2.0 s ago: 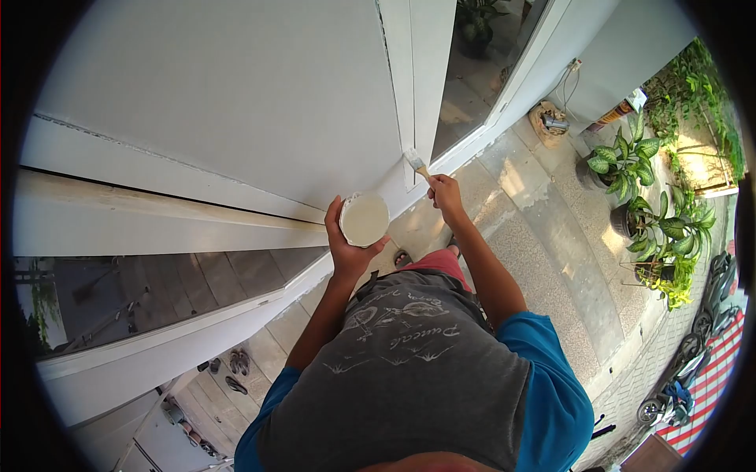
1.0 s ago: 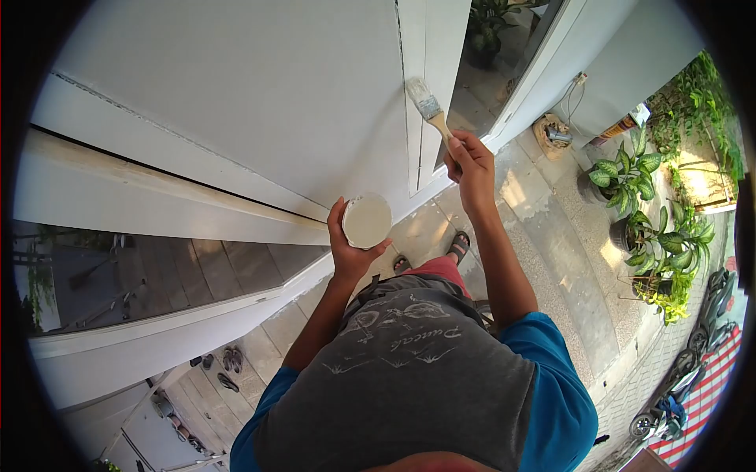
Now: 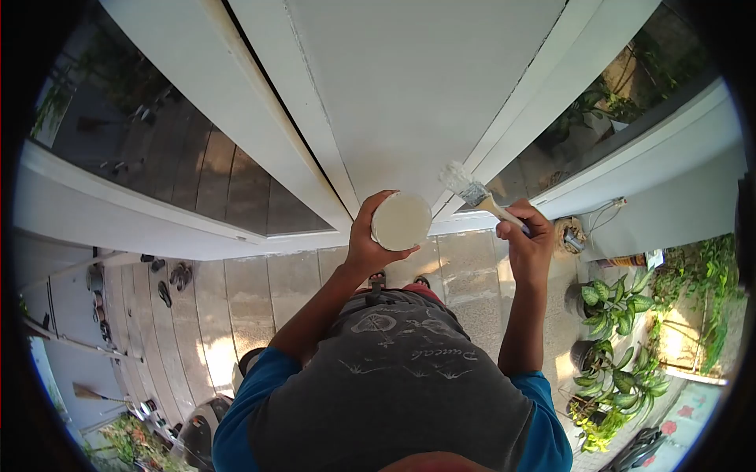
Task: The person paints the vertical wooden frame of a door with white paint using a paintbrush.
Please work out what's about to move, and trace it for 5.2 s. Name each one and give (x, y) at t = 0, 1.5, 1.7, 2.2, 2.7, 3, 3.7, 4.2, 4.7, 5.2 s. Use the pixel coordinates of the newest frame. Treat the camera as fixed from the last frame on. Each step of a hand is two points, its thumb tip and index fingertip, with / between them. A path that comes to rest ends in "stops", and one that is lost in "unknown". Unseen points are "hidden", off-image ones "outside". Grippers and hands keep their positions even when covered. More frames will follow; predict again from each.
small round paint cup: (402, 221) (465, 243) (464, 240) (459, 227) (443, 240) (440, 238) (433, 233) (445, 229) (444, 224) (419, 222)
wooden-handled paintbrush: (488, 204) (490, 238) (489, 233) (505, 213) (479, 247) (466, 250) (479, 224) (493, 239) (494, 224) (496, 201)
left hand: (414, 249)/(391, 193) (490, 261)/(447, 204) (490, 259)/(447, 202) (478, 249)/(429, 196) (465, 261)/(414, 214) unknown
right hand: (501, 224)/(508, 214) (492, 247)/(498, 239) (491, 243)/(495, 233) (520, 201)/(522, 190) (485, 241)/(492, 224) (471, 249)/(476, 235) (501, 213)/(503, 206) (513, 250)/(508, 242) (502, 238)/(496, 237) (499, 212)/(495, 212)

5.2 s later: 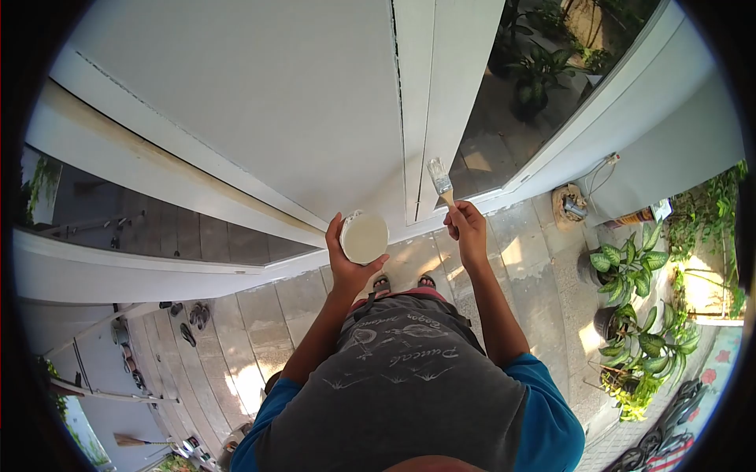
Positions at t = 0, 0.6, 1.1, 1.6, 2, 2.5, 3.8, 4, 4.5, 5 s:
small round paint cup: (364, 237) (344, 240) stops
wooden-handled paintbrush: (448, 196) (430, 214) (421, 218) (427, 185) (421, 210) (420, 212) (425, 174) (419, 212) (440, 167) (427, 195)
left hand: (387, 255)/(338, 215) (363, 264)/(326, 214) (361, 261)/(326, 209) stops
right hand: (452, 207)/(450, 207) (433, 221)/(430, 227) (424, 221)/(423, 226) (431, 199)/(428, 198) (424, 218)/(423, 222) (421, 220)/(424, 222) (426, 194)/(432, 192) (421, 221)/(425, 221) (440, 189)/(447, 188) (431, 210)/(436, 210)

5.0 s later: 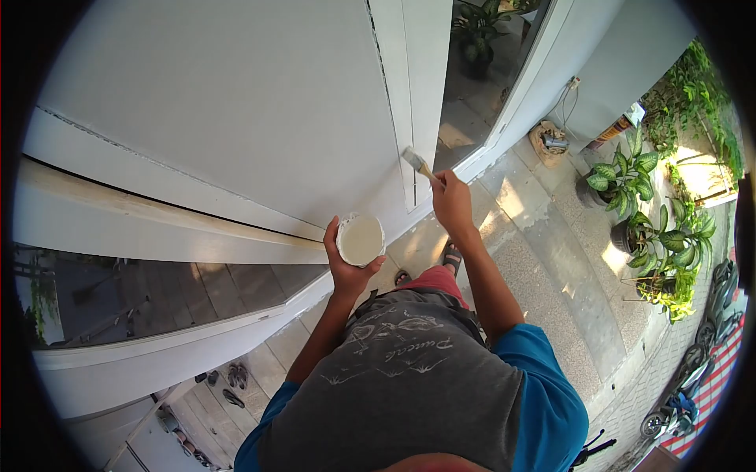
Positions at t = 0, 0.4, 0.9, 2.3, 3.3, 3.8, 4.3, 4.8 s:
wooden-handled paintbrush: (425, 170) (418, 174) (423, 151) (422, 179) (431, 116) (423, 192) (421, 152) (442, 127)
right hand: (435, 182)/(439, 182) (424, 182)/(424, 187) (432, 165)/(428, 167) (430, 183)/(432, 188) (440, 140)/(436, 144) (427, 198)/(428, 201) (428, 164)/(427, 166) (452, 145)/(446, 148)

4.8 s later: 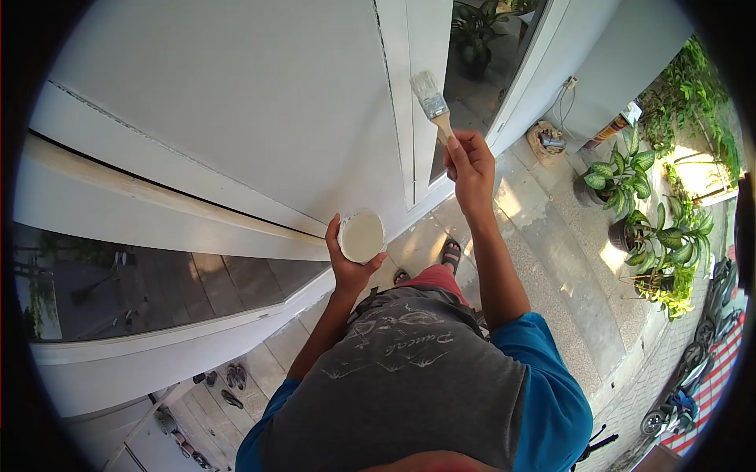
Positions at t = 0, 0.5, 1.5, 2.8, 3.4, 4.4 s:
small round paint cup: (362, 236) (362, 236) (366, 229) (413, 232) (412, 227) (412, 217)
wooden-handled paintbrush: (442, 122) (425, 182) (437, 161) (413, 219) (411, 211) (443, 189)
right hand: (452, 139)/(446, 142) (431, 187)/(431, 192) (453, 180)/(449, 168) (425, 219)/(414, 210) (420, 212)/(410, 196) (454, 177)/(443, 171)

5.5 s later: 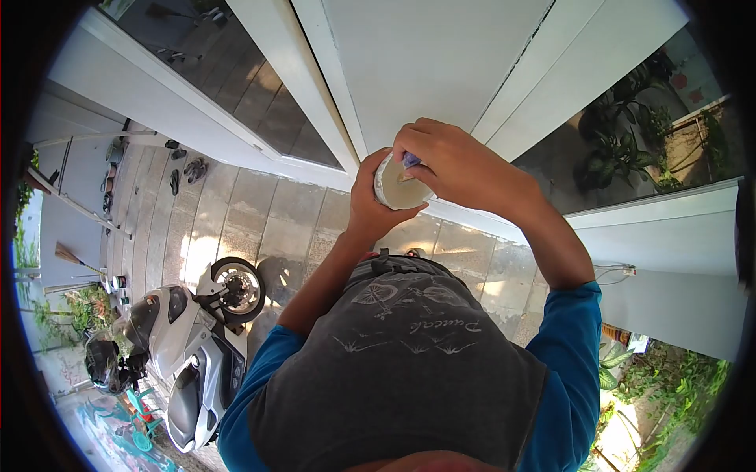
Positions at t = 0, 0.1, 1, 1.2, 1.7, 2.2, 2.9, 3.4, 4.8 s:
small round paint cup: (402, 185) (402, 185) (400, 177) (401, 178) (413, 182) (410, 183) (412, 192) (412, 185) (388, 164)
wooden-handled paintbrush: (408, 165) (406, 165) (424, 169) (423, 179) (432, 195) (436, 205) (441, 214) (433, 201) (426, 188)
left hand: (424, 207)/(391, 154) (423, 206)/(390, 153) (421, 202)/(388, 153) (422, 201)/(389, 154) (426, 208)/(400, 159) (431, 209)/(398, 162) (429, 216)/(403, 170) (427, 214)/(408, 163) (389, 193)/(392, 143)
right hand: (407, 171)/(407, 158) (407, 172)/(405, 159) (428, 177)/(435, 162) (427, 187)/(435, 176) (436, 200)/(444, 192) (433, 216)/(444, 208) (441, 225)/(450, 217) (428, 212)/(437, 201) (434, 210)/(427, 205)

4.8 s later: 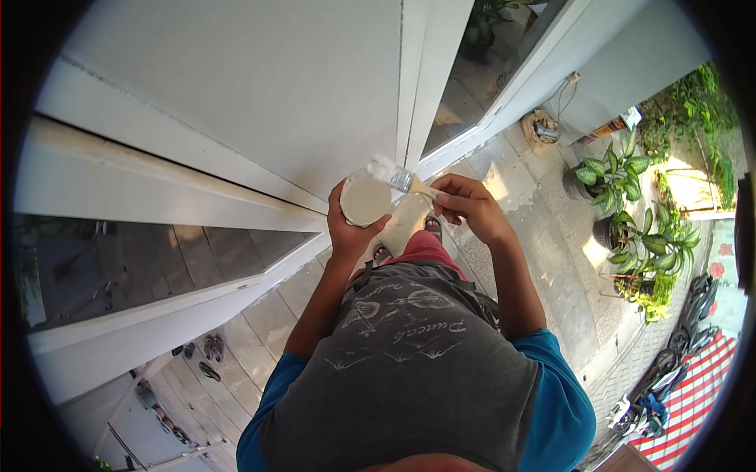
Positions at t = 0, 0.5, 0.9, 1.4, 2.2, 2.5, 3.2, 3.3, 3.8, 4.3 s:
wooden-handled paintbrush: (418, 186) (441, 126) (437, 114) (433, 124) (434, 135) (430, 130) (441, 91) (431, 125) (468, 59) (442, 116)
left hand: (390, 218)/(349, 181) (385, 218)/(348, 179) (378, 217)/(341, 178) (379, 219)/(341, 181) (378, 222)/(340, 185) (380, 222)/(342, 184) (379, 218)/(341, 181) stops
right hand: (442, 196)/(432, 197) (450, 143)/(449, 137) (444, 132)/(443, 128) (439, 138)/(442, 134) (439, 151)/(441, 149) (435, 142)/(437, 138) (452, 112)/(445, 103) (438, 143)/(432, 138) (480, 90)/(467, 76) (457, 126)/(444, 125)

